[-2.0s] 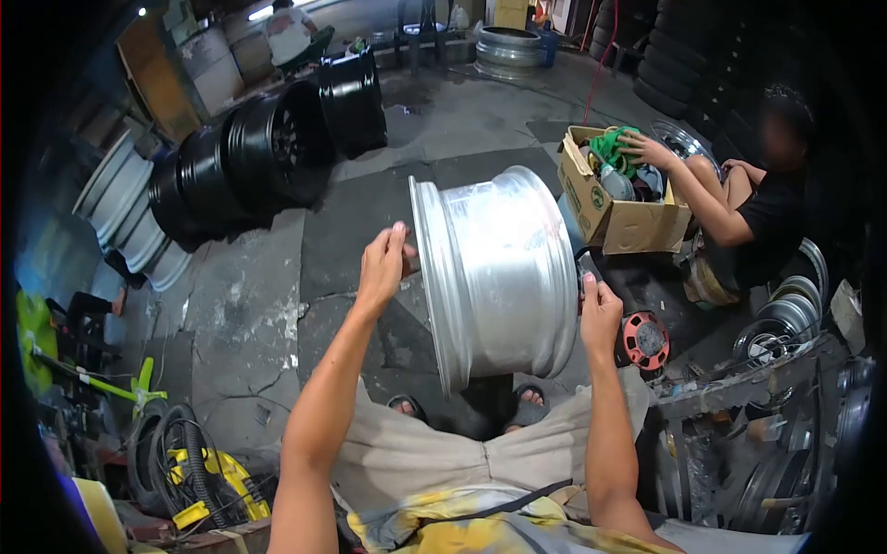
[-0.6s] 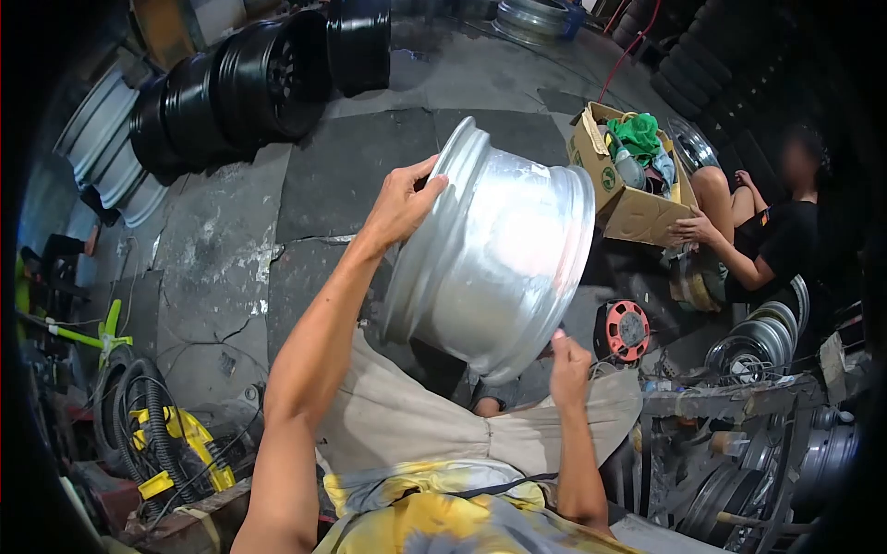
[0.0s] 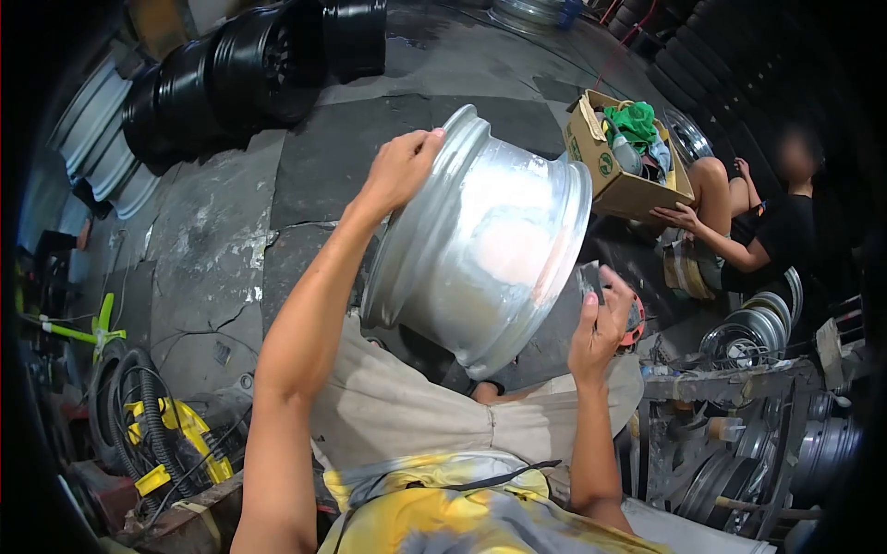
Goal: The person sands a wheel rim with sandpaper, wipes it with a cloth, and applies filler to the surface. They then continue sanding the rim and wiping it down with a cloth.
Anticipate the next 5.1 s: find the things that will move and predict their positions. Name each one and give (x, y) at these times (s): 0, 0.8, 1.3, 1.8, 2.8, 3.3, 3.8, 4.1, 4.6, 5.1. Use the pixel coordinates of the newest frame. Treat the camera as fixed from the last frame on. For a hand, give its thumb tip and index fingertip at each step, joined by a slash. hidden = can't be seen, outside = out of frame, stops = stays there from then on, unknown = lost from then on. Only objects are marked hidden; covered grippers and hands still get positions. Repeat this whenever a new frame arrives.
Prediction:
silver wheel rim: (482, 242) (478, 246) (462, 265) (466, 255) (473, 252) (468, 233) (469, 231) (468, 227) (481, 235) (482, 229)
dark folded sandpaper: (590, 281) (563, 250) (546, 214) (543, 199) (540, 207) (554, 157) (556, 154) (560, 153) stops
red toolbox with black lid: hidden hidden (309, 496) (342, 484) (323, 488) (313, 475) (303, 449) (301, 381) (286, 292) (276, 274)
light blue cloth: hidden hidden hidden hidden (360, 545) (356, 533) (358, 460) (360, 416) (297, 346) (255, 305)
left hand: (438, 134)/(430, 155) (451, 137)/(439, 145) (293, 306)/(287, 308) (375, 496)/(330, 469) (273, 510)/(257, 476) (248, 475)/(238, 437) (242, 477)/(219, 433) (222, 356)/(213, 314) (219, 206)/(230, 191) (229, 225)/(233, 194)
right hand: (592, 296)/(588, 292) (564, 275)/(566, 258) (548, 229)/(550, 218) (548, 215)/(547, 205) (543, 222)/(543, 208) (557, 165)/(553, 153) (556, 161)/(553, 155) (559, 159)/(553, 151) (569, 163)/(566, 158) (565, 166)/(561, 159)

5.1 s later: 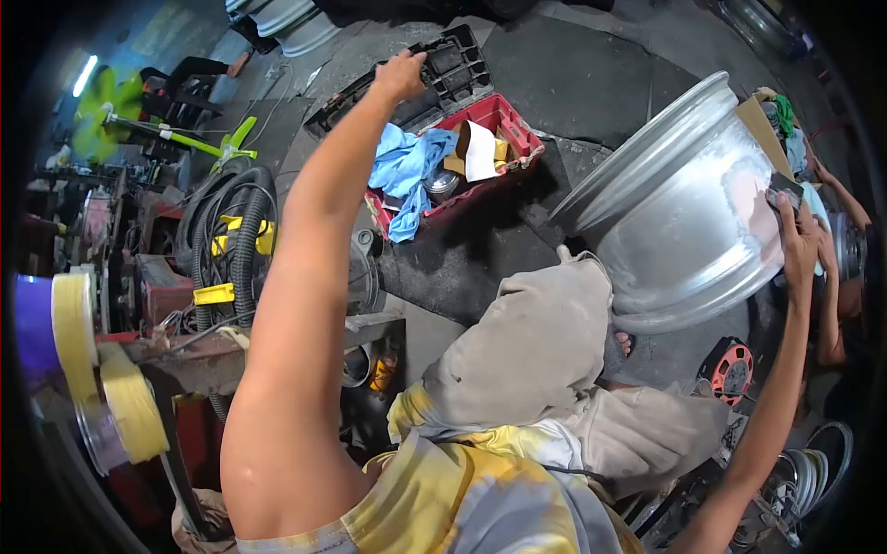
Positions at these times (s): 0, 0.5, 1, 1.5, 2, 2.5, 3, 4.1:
silver wheel rim: (679, 211) (675, 219) (667, 245) (683, 213) (683, 214) (675, 217) (679, 210) (678, 219)
dark folded sandpaper: (784, 191) (789, 202) (792, 214) (795, 225) (788, 198) (782, 211) (799, 206) (801, 233)
light blue cloth: (409, 169) (404, 167) (404, 167) (404, 167) (404, 167) (404, 167) (398, 173) (409, 114)
left hand: (412, 82)/(426, 55) (441, 322)/(437, 316) (429, 298)/(424, 296) (419, 291)/(416, 288) (423, 291)/(421, 286) (439, 289)/(438, 285) (436, 167)/(428, 134) (371, 90)/(382, 70)
right hand: (781, 202)/(778, 192) (794, 216)/(790, 197) (801, 226)/(798, 210) (801, 240)/(800, 222) (785, 210)/(787, 199) (777, 222)/(780, 213) (794, 217)/(795, 208) (800, 239)/(800, 226)

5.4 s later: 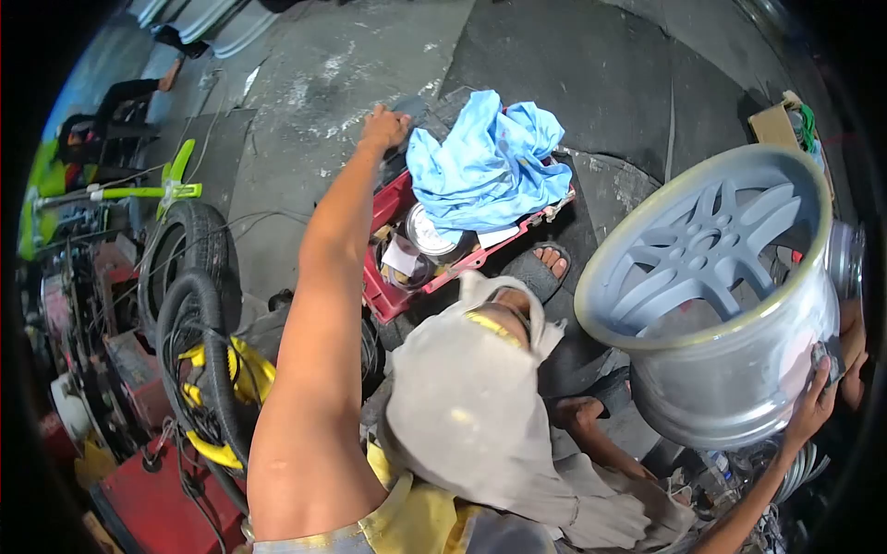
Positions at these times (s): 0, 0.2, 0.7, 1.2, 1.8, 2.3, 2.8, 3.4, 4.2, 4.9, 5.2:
silver wheel rim: (714, 294) (709, 294) (713, 290) (732, 314) (780, 395) (778, 396) (778, 396) (796, 376) (780, 341) (754, 325) (756, 321)
dark folded sandpaper: (827, 359) (833, 363) (830, 341) (827, 348) (825, 443) (781, 466) (758, 457) (826, 307) (810, 231) hidden hidden
white sandpaper piece: (401, 258) (401, 258) (401, 258) (398, 232) (682, 495) (630, 476) (720, 488) (732, 485) (774, 442) (823, 289) (823, 282)
left hand: (405, 118)/(400, 118) (405, 115)/(398, 118) (377, 235)/(373, 225) (375, 216)/(374, 210) (706, 445)/(709, 442) (642, 462)/(646, 453) (734, 456)/(730, 453) (823, 331)/(824, 327) (824, 243)/(802, 220) (835, 233)/(804, 221) (833, 234)/(805, 218)
right hand: (823, 369)/(823, 354) (827, 376)/(832, 360) (826, 357)/(831, 338) (821, 357)/(822, 343) (825, 446)/(818, 445) (779, 472)/(777, 464) (744, 485)/(763, 473) (720, 484)/(731, 494) (760, 451)/(777, 449) (810, 305)/(814, 297) (814, 300)/(812, 301)

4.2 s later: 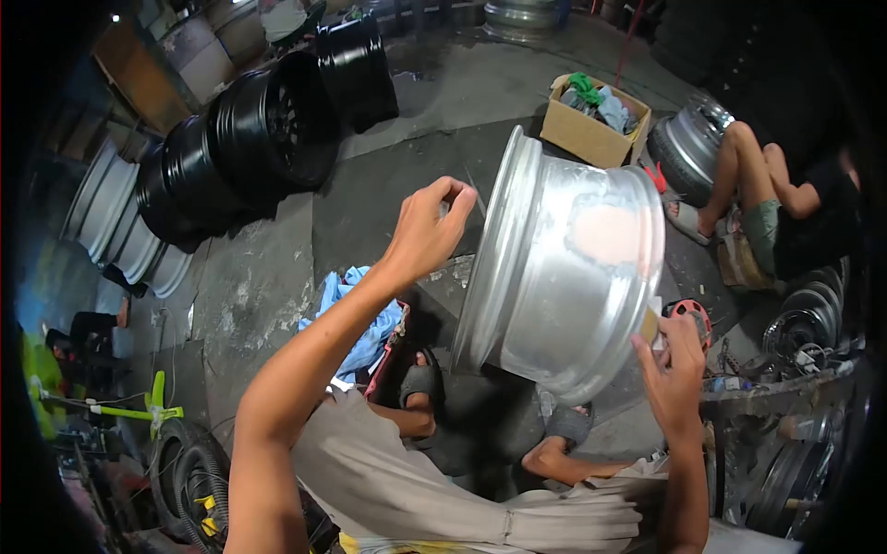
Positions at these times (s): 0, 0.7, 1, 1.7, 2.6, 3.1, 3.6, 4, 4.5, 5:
white sandpaper piece: (650, 323) (543, 199) (541, 196) (532, 231) (531, 218) (515, 270) (518, 255) (523, 307) (512, 213) (518, 206)
left hand: (473, 189)/(469, 195) (512, 162)/(501, 184) (513, 164)/(503, 182) (508, 168)/(499, 187) (509, 166)/(499, 185) (511, 161)/(501, 177) (508, 167)/(499, 185) (507, 165)/(501, 187) (488, 163)/(493, 196) (493, 167)/(493, 201)
right hand: (641, 343)/(655, 323) (542, 221)/(548, 212) (545, 214)/(552, 216) (538, 235)/(544, 239) (537, 230)/(535, 233) (526, 282)/(524, 275) (526, 274)/(525, 266) (534, 319)/(535, 319) (510, 236)/(511, 221) (521, 214)/(522, 212)

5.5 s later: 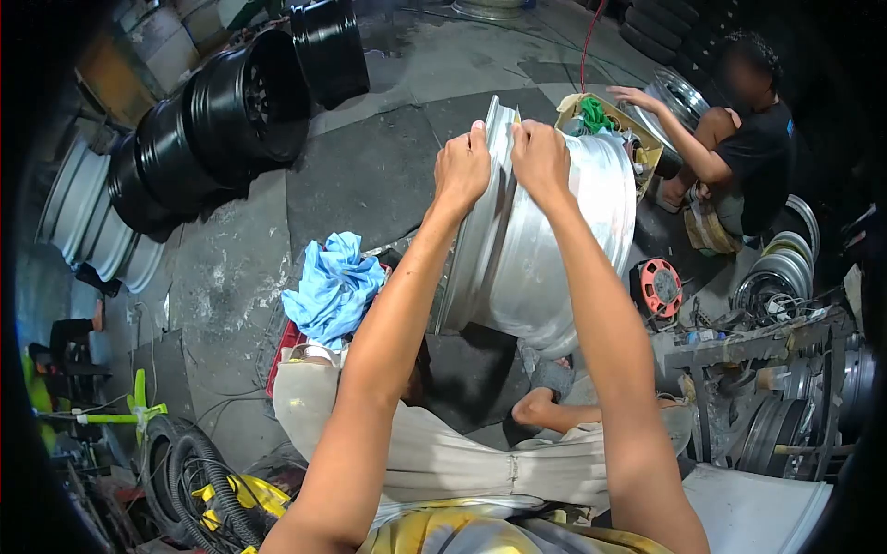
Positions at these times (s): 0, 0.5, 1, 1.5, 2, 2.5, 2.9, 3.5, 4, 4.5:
silver wheel rim: (538, 229) (539, 230) (538, 226) (539, 231) (543, 222) (543, 222) (537, 231) (503, 227) (493, 224) (506, 228)
dark folded sandpaper: hidden hidden hidden hidden (606, 272) (678, 283) (656, 276) (569, 314) (554, 341) (640, 226)
white sandpaper piece: (517, 119) (520, 144) (475, 350) (450, 360) stops
left hand: (478, 122)/(475, 155) (479, 122)/(481, 147) (482, 119)/(476, 141) (475, 116)/(495, 108) (629, 231)/(650, 228) (664, 270)/(657, 264) (531, 139)/(510, 121) (494, 120)/(484, 112) (505, 113)/(486, 111) (502, 120)/(483, 119)
right hand: (515, 129)/(516, 143) (521, 157)/(523, 166) (482, 363)/(489, 359) (460, 375)/(457, 353) (609, 289)/(585, 267) (678, 285)/(674, 274) (652, 278)/(652, 276) (572, 319)/(566, 320) (562, 358)/(564, 348) (649, 238)/(643, 217)

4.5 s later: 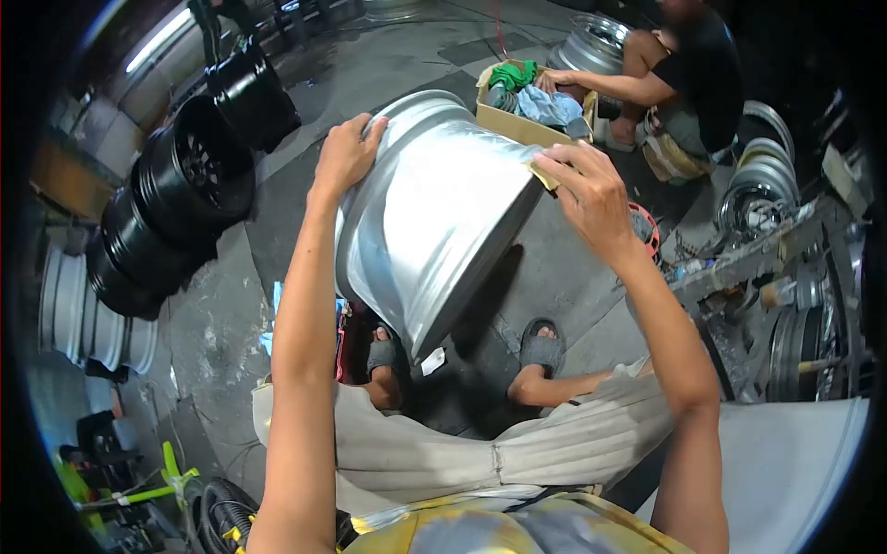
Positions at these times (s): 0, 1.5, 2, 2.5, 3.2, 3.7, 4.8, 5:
dark folded sandpaper: (545, 175) (517, 191) hidden hidden hidden hidden hidden hidden
right hand: (561, 184)/(543, 163) (540, 190)/(516, 180) (533, 193)/(512, 183) (526, 202)/(502, 190) (519, 184)/(511, 188) (508, 224)/(493, 219) (519, 182)/(507, 184) (518, 174)/(504, 180)

